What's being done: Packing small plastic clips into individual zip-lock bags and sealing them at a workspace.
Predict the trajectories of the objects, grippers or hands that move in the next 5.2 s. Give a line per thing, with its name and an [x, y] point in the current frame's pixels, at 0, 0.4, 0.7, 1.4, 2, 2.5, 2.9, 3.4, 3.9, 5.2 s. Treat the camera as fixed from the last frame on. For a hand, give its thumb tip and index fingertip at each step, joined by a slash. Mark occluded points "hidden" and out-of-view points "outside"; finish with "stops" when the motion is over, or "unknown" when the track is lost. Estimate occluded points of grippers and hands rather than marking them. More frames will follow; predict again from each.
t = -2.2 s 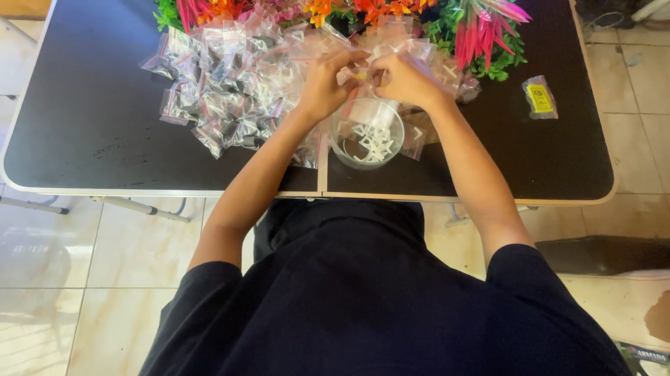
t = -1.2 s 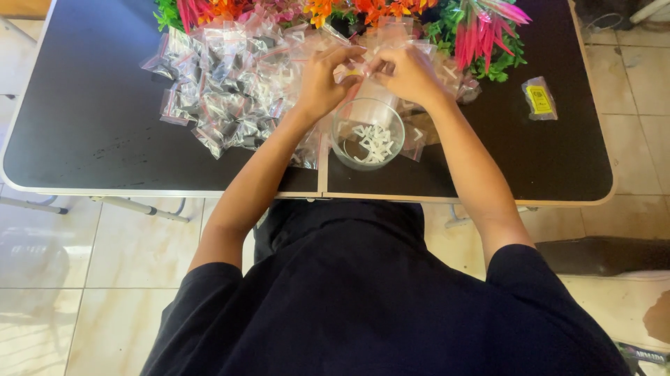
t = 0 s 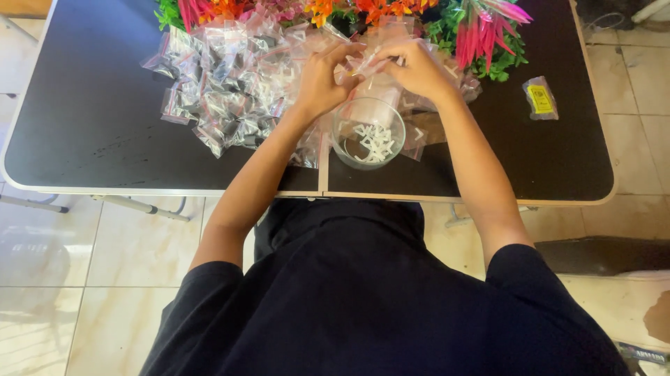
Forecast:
small clear zip-lock bag: [371, 65] [374, 65] [383, 58] [358, 48] [354, 49] [347, 41] [333, 39] [337, 41] [337, 39] [346, 61]
left hand: [358, 77]/[366, 49] [366, 81]/[368, 58] [371, 85]/[369, 63] [350, 48]/[348, 51] [353, 50]/[349, 45] [344, 44]/[335, 40] [344, 46]/[326, 35] [332, 40]/[331, 23] [341, 46]/[326, 26] [361, 62]/[353, 54]
right hand: [381, 65]/[371, 63] [385, 69]/[371, 74] [397, 57]/[379, 45] [362, 61]/[356, 46] [361, 70]/[362, 57] [360, 65]/[365, 51] [366, 104]/[368, 101] [371, 150]/[357, 140] [354, 150]/[350, 154] [355, 61]/[357, 61]

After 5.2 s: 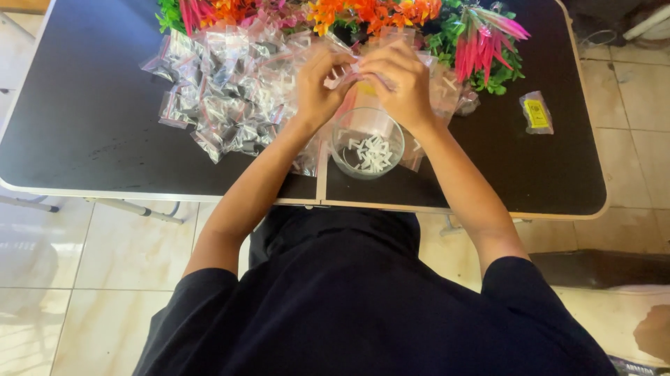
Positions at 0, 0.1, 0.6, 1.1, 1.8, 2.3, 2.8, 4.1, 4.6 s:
small clear zip-lock bag: [349, 71] [351, 69] [356, 69] [358, 68] [363, 68] [363, 71] [355, 73] [296, 44] hidden
left hand: [363, 73]/[355, 64] [362, 71]/[354, 62] [362, 73]/[364, 62] [366, 73]/[360, 64] [354, 58]/[354, 56] [352, 61]/[353, 64] [359, 72]/[358, 76] [288, 34]/[290, 36] [304, 46]/[302, 38]
right hand: [357, 71]/[359, 72] [362, 67]/[360, 70] [365, 62]/[368, 64] [370, 61]/[365, 62] [376, 56]/[374, 55] [377, 64]/[381, 51] [361, 76]/[364, 57] [390, 59]/[399, 47] [362, 100]/[354, 74]

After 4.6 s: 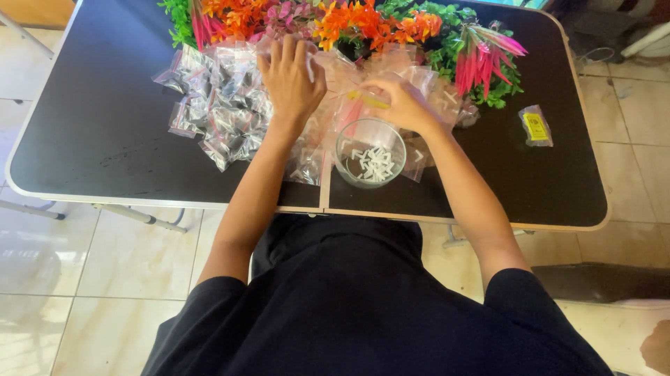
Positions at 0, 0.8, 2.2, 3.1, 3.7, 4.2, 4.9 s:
pack of empty zip-lock bags with yellow label: [368, 115] [374, 99] [371, 106] [369, 113] [370, 113] [376, 111] [376, 111]
left hand: [310, 61]/[309, 54] [367, 92]/[357, 62] [362, 98]/[357, 66] [361, 102]/[356, 64] [359, 104]/[354, 59] [371, 91]/[371, 69] [365, 78]/[364, 84]
right hand: [366, 113]/[358, 88] [380, 79]/[383, 59] [393, 71]/[394, 54] [382, 81]/[380, 79] [400, 63]/[400, 64] [391, 66]/[391, 67] [375, 79]/[372, 79]

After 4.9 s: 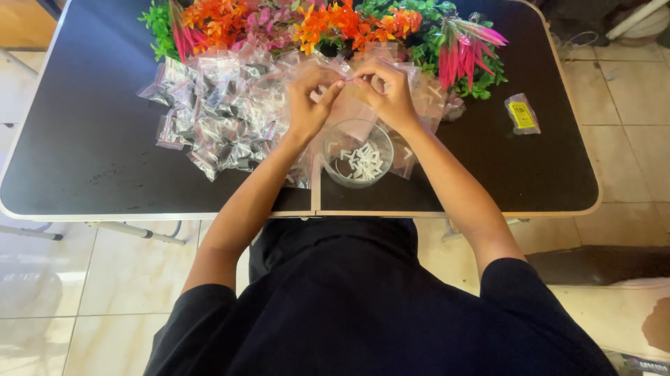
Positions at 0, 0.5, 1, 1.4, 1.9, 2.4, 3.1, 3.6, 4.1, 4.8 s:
small clear zip-lock bag: [344, 77] [341, 77] [339, 76] [331, 70] [328, 71] [327, 69] [329, 79] [340, 88] [342, 92] [346, 74]
left hand: [345, 79]/[345, 85] [344, 83]/[342, 82] [335, 74]/[330, 79] [310, 72]/[324, 57] [335, 73]/[317, 77] [336, 73]/[315, 75] [342, 80]/[327, 80] [353, 93]/[338, 90] [356, 91]/[344, 87] [344, 78]/[343, 78]
right hand: [356, 79]/[353, 79] [352, 79]/[351, 79] [352, 85]/[358, 78] [351, 161]/[340, 155] [352, 173]/[342, 168] [351, 176]/[344, 173] [353, 90]/[353, 87] [349, 90]/[355, 91] [347, 89]/[350, 89] [361, 75]/[359, 74]

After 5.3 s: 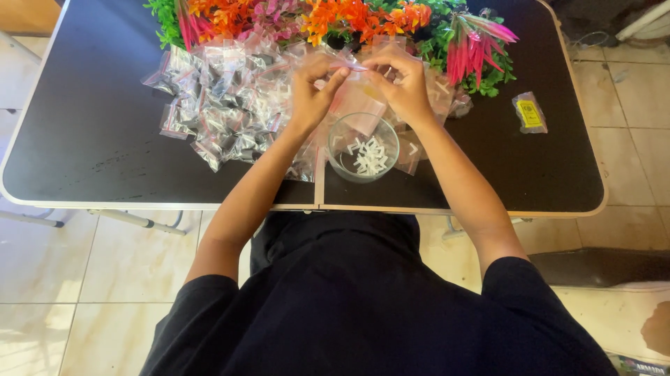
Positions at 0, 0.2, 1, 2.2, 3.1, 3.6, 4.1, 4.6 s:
small clear zip-lock bag: [353, 68] [354, 69] [353, 74] [351, 81] [282, 39] [290, 52] hidden hidden
left hand: [348, 69]/[352, 68] [352, 73]/[350, 75] [346, 69]/[344, 72] [339, 72]/[340, 78] [257, 32]/[265, 41] [269, 43]/[281, 36] [343, 76]/[338, 46] [351, 112]/[362, 69]
right hand: [364, 71]/[363, 66] [364, 73]/[363, 58] [361, 79]/[362, 66] [362, 81]/[374, 73] [407, 46]/[431, 40] [379, 80]/[369, 80] [377, 86]/[365, 77] [376, 92]/[366, 74]

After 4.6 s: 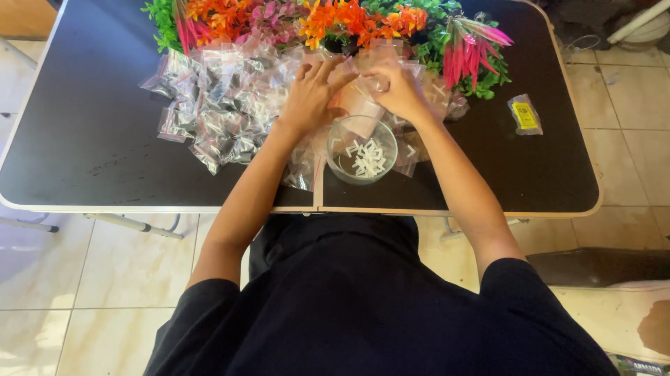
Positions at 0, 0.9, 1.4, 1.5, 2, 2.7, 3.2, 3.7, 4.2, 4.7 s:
small clear zip-lock bag: hidden [375, 71] [375, 62] [375, 45] [350, 77] [346, 66] [340, 66] [330, 67] [332, 66] [333, 61]
left hand: [348, 115]/[358, 71] [348, 115]/[352, 76] [357, 110]/[350, 73] [351, 89]/[343, 61] [338, 67]/[335, 50] [350, 78]/[336, 40] [335, 64]/[334, 64] [335, 67]/[318, 81] [335, 65]/[333, 67] [331, 60]/[330, 60]
right hand: [372, 94]/[362, 76] [392, 60]/[392, 65] [396, 54]/[392, 58] [399, 49]/[393, 51] [369, 75]/[370, 73] [357, 76]/[356, 76] [361, 72]/[363, 64] [339, 161]/[341, 162] [359, 172]/[345, 163] [351, 160]/[342, 165]

